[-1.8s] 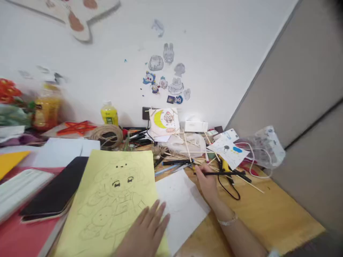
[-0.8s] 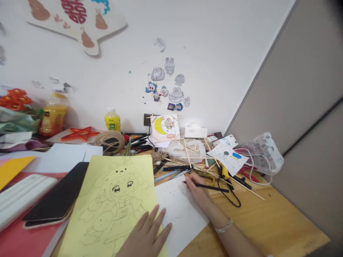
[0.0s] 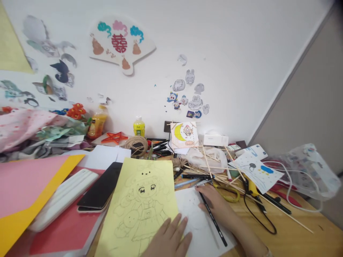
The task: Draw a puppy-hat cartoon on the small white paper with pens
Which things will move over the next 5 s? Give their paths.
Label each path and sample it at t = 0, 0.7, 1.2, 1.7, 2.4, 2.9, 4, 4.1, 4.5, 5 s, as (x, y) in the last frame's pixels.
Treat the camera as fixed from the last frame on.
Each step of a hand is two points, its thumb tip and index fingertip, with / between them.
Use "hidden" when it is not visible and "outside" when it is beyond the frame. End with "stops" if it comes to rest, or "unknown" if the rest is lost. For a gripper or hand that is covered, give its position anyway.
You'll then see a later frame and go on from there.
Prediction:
black pencil: (212, 218) (224, 202) (215, 215) (214, 214) (214, 201) (214, 200) (220, 194) (220, 194) (217, 197) (223, 191)
left hand: (182, 249)/(190, 236) (178, 247)/(190, 234) outside/(187, 228) outside/(189, 233) outside/(191, 235) outside/(192, 234) outside/(191, 235) stops
right hand: (199, 203)/(193, 191) (208, 187)/(202, 180) (201, 203)/(193, 189) (200, 203)/(193, 189) (197, 198)/(206, 208) (197, 197)/(205, 207) (204, 194)/(211, 202) (204, 193)/(211, 201) (201, 197)/(208, 204) (208, 191)/(218, 198)

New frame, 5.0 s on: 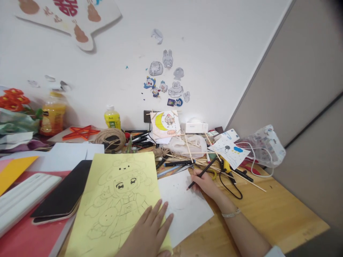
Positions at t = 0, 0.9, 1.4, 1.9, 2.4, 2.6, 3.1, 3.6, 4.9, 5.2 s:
black pencil: (202, 173) (201, 173) (217, 181) (222, 182) (216, 199) (217, 185) (201, 182) (196, 189) (203, 183) (204, 183)
left hand: (162, 251)/(173, 217) (161, 251)/(173, 217) (174, 252)/(174, 217) (162, 252)/(173, 217) (171, 254)/(174, 217) (175, 255)/(174, 217) (169, 256)/(175, 220) (168, 256)/(175, 220) (166, 250)/(175, 220) (168, 251)/(175, 220)
right hand: (189, 176)/(198, 181) (191, 177)/(197, 181) (195, 175)/(198, 184) (196, 173)/(205, 184) (191, 180)/(191, 179) (191, 180)/(191, 185) (178, 186)/(186, 196) (177, 191)/(187, 199) (186, 185)/(194, 194) (186, 185)/(194, 193)

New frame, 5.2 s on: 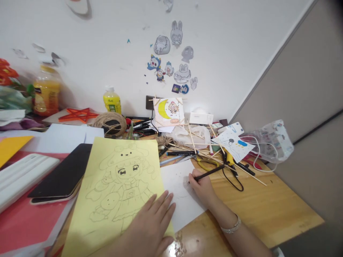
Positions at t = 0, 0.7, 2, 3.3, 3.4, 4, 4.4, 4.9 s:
black pencil: (207, 173) (218, 173) (202, 180) (204, 181) (204, 182) (203, 180) (207, 182) (204, 181)
left hand: (168, 234)/(175, 206) (168, 239)/(176, 207) (168, 236)/(176, 207) (167, 237)/(176, 207) (167, 236)/(176, 206) (168, 238)/(176, 207) (168, 243)/(176, 207) (167, 237)/(176, 207)
right hand: (188, 175)/(196, 183) (195, 168)/(196, 178) (181, 181)/(189, 192) (182, 180)/(192, 190) (182, 180)/(191, 191) (184, 179)/(193, 188) (182, 179)/(185, 185) (183, 180)/(191, 189)

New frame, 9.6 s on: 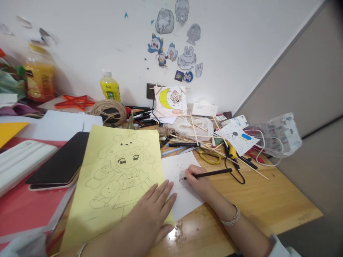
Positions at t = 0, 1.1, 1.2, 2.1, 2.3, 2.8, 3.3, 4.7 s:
black pencil: (207, 174) (206, 172) (205, 173) (207, 173) (209, 172) (226, 168) (213, 170) (214, 172)
right hand: (186, 170)/(194, 181) (183, 172)/(191, 182) (183, 172)/(191, 182) (185, 171)/(193, 181) (188, 168)/(196, 179) (202, 154)/(199, 162) (189, 168)/(198, 176) (190, 170)/(198, 177)

